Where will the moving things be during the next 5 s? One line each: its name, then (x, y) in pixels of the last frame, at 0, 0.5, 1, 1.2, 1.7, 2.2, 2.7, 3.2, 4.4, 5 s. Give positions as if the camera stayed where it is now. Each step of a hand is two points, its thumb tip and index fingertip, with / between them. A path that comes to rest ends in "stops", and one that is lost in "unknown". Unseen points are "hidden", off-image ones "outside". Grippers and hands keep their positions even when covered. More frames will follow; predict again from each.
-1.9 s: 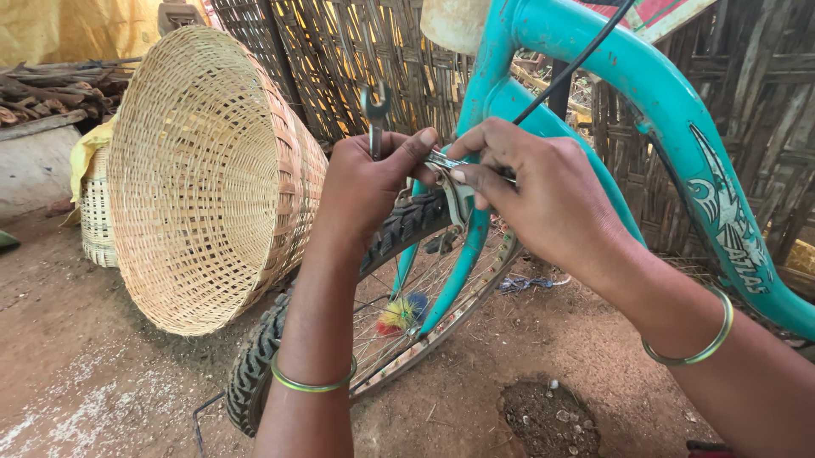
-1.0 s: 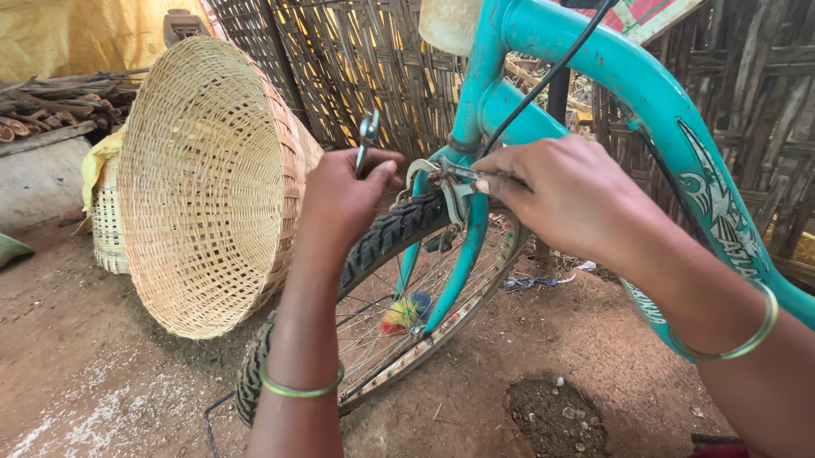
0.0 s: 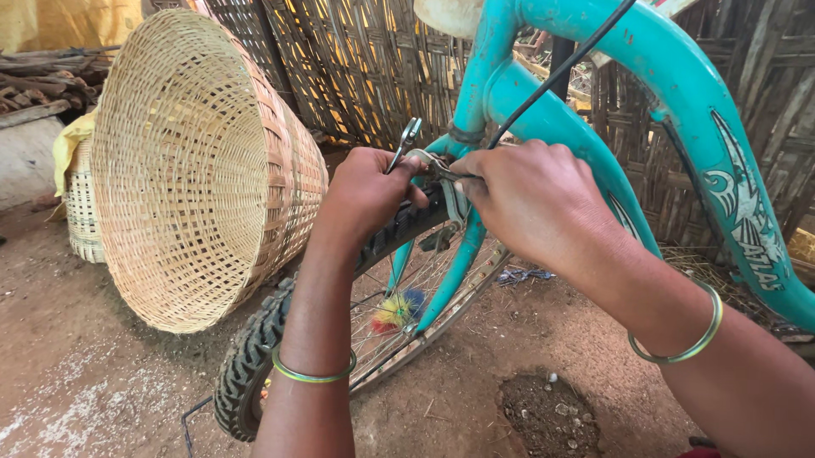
slim dark metal spanner: (463, 177) (442, 174) (448, 180) (448, 182) (451, 178) (436, 188) (473, 181) (451, 178) (442, 180) (451, 179)
left hand: (416, 159)/(424, 176) (415, 160)/(415, 192) (415, 159)/(423, 181) (417, 157)/(426, 178) (416, 159)/(425, 181) (414, 156)/(423, 175) stops
right hand: (467, 185)/(459, 173) (472, 198)/(446, 171) (465, 198)/(450, 177) (466, 196)/(443, 168) (474, 199)/(453, 169) (452, 204)/(435, 175) (502, 197)/(483, 178) (469, 189)/(447, 166) (470, 196)/(444, 167) (470, 197)/(454, 179)

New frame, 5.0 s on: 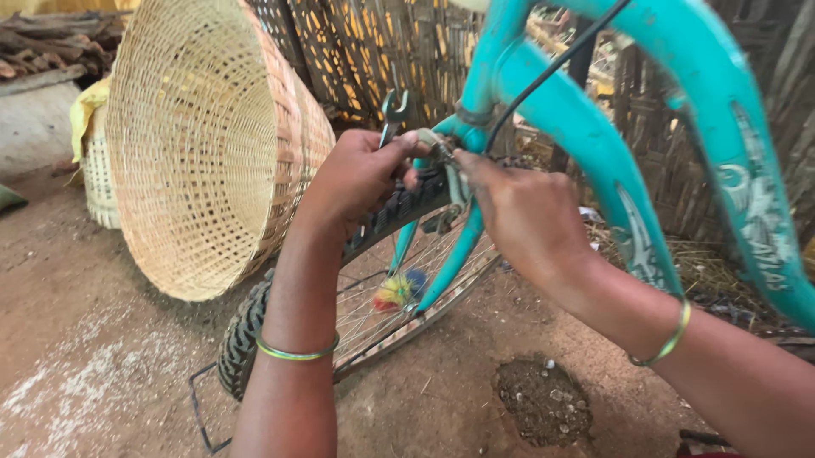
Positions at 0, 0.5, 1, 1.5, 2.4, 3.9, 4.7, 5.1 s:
silver double open-ended spanner: (385, 140) (396, 153) (368, 133) (381, 132) (398, 140) (374, 138) (397, 138) (398, 134)
slim dark metal spanner: (453, 162) (464, 160) (475, 158) (454, 156) (448, 155) (485, 154) (453, 157) (448, 153)
left hand: (411, 136)/(428, 154) (421, 146)/(424, 181) (388, 126)/(404, 143) (400, 129)/(414, 148) (422, 135)/(432, 160) (396, 132)/(411, 150) (421, 135)/(435, 152) (423, 132)/(429, 162)
right hand: (471, 181)/(456, 162) (483, 167)/(460, 133) (492, 166)/(475, 146) (475, 165)/(456, 148) (472, 171)/(450, 140) (513, 167)/(491, 141) (473, 176)/(457, 146) (480, 173)/(458, 151)

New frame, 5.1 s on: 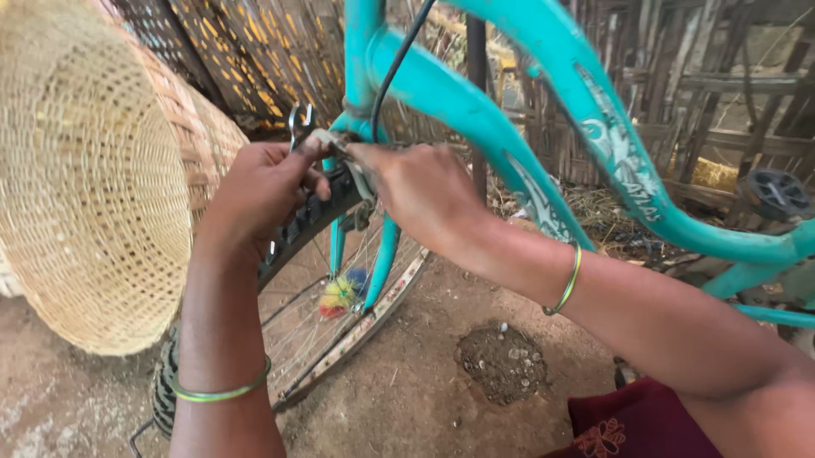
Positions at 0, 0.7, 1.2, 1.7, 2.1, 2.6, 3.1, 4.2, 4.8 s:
silver double open-ended spanner: (293, 148) (258, 171) (314, 177) (312, 170) (303, 176) (307, 159) (344, 158) (337, 154) (340, 163)
slim dark metal spanner: (350, 158) (444, 178) (411, 138) (394, 141) (392, 142) (389, 144) (390, 149) (386, 140) (397, 157)
left hand: (318, 141)/(334, 170) (285, 165)/(299, 171) (317, 184)/(323, 172) (314, 176)/(315, 166) (313, 185)/(309, 177) (314, 137)/(338, 137) (354, 143)/(363, 156) stops
right hand: (385, 173)/(361, 154) (502, 185)/(459, 169) (442, 159)/(417, 123) (421, 171)/(405, 133) (424, 179)/(407, 120) (411, 183)/(406, 123) (388, 187)/(401, 124) (413, 174)/(410, 157) (390, 185)/(409, 130)

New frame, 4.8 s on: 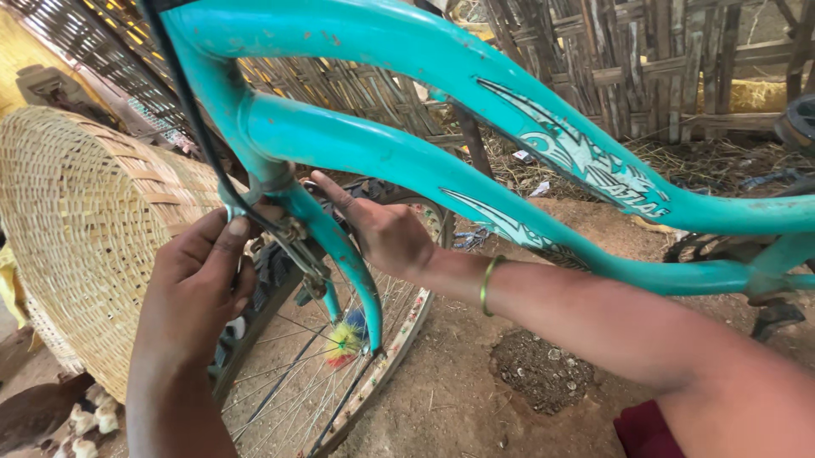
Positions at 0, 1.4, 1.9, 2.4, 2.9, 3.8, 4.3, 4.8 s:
silver double open-ended spanner: (238, 242) (235, 253) (226, 256) (227, 256) (231, 249) (230, 256) (228, 256) (234, 253)
slim dark metal spanner: (325, 201) (315, 184) (314, 195) (326, 206) (319, 192) (310, 180) (311, 189) (329, 206)
right hand: (330, 230)/(325, 172) (337, 202)/(347, 211) (342, 219)/(318, 166) (323, 218)/(317, 169) (352, 214)/(319, 162) (345, 204)/(325, 176) (354, 217)/(319, 167) (325, 217)/(319, 167)

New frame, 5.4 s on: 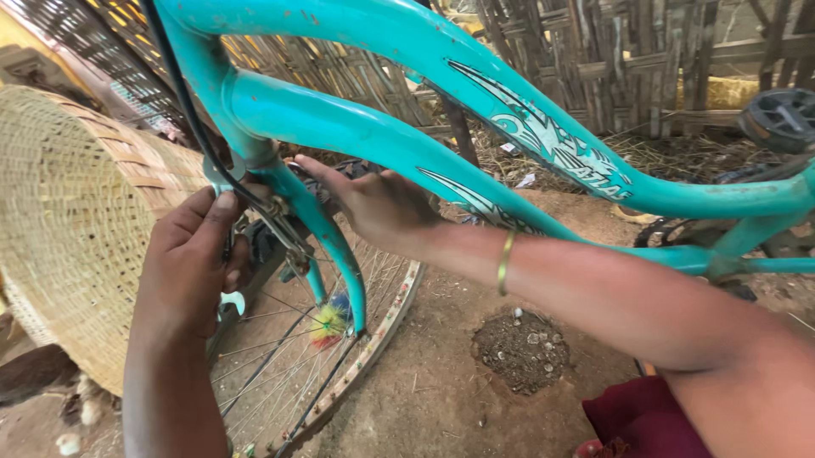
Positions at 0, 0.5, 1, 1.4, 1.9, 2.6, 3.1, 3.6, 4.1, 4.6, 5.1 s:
silver double open-ended spanner: (229, 233) (226, 226) (229, 225) (225, 227) (227, 226) (233, 228) (231, 231) (234, 224) (231, 221) (231, 202) (225, 215)
slim dark metal spanner: (309, 181) (312, 171) (311, 175) (311, 178) (316, 184) (310, 167) (295, 164) (315, 179) (309, 165) (306, 162) (302, 158)
right hand: (341, 188)/(306, 149) (347, 195)/(336, 146) (335, 180)/(334, 184) (336, 197)/(311, 138) (316, 202)/(309, 147) (338, 172)/(318, 157) (325, 187)/(314, 164) (317, 205)/(312, 145) (349, 188)/(310, 134) (328, 186)/(295, 157) (361, 189)/(321, 145)

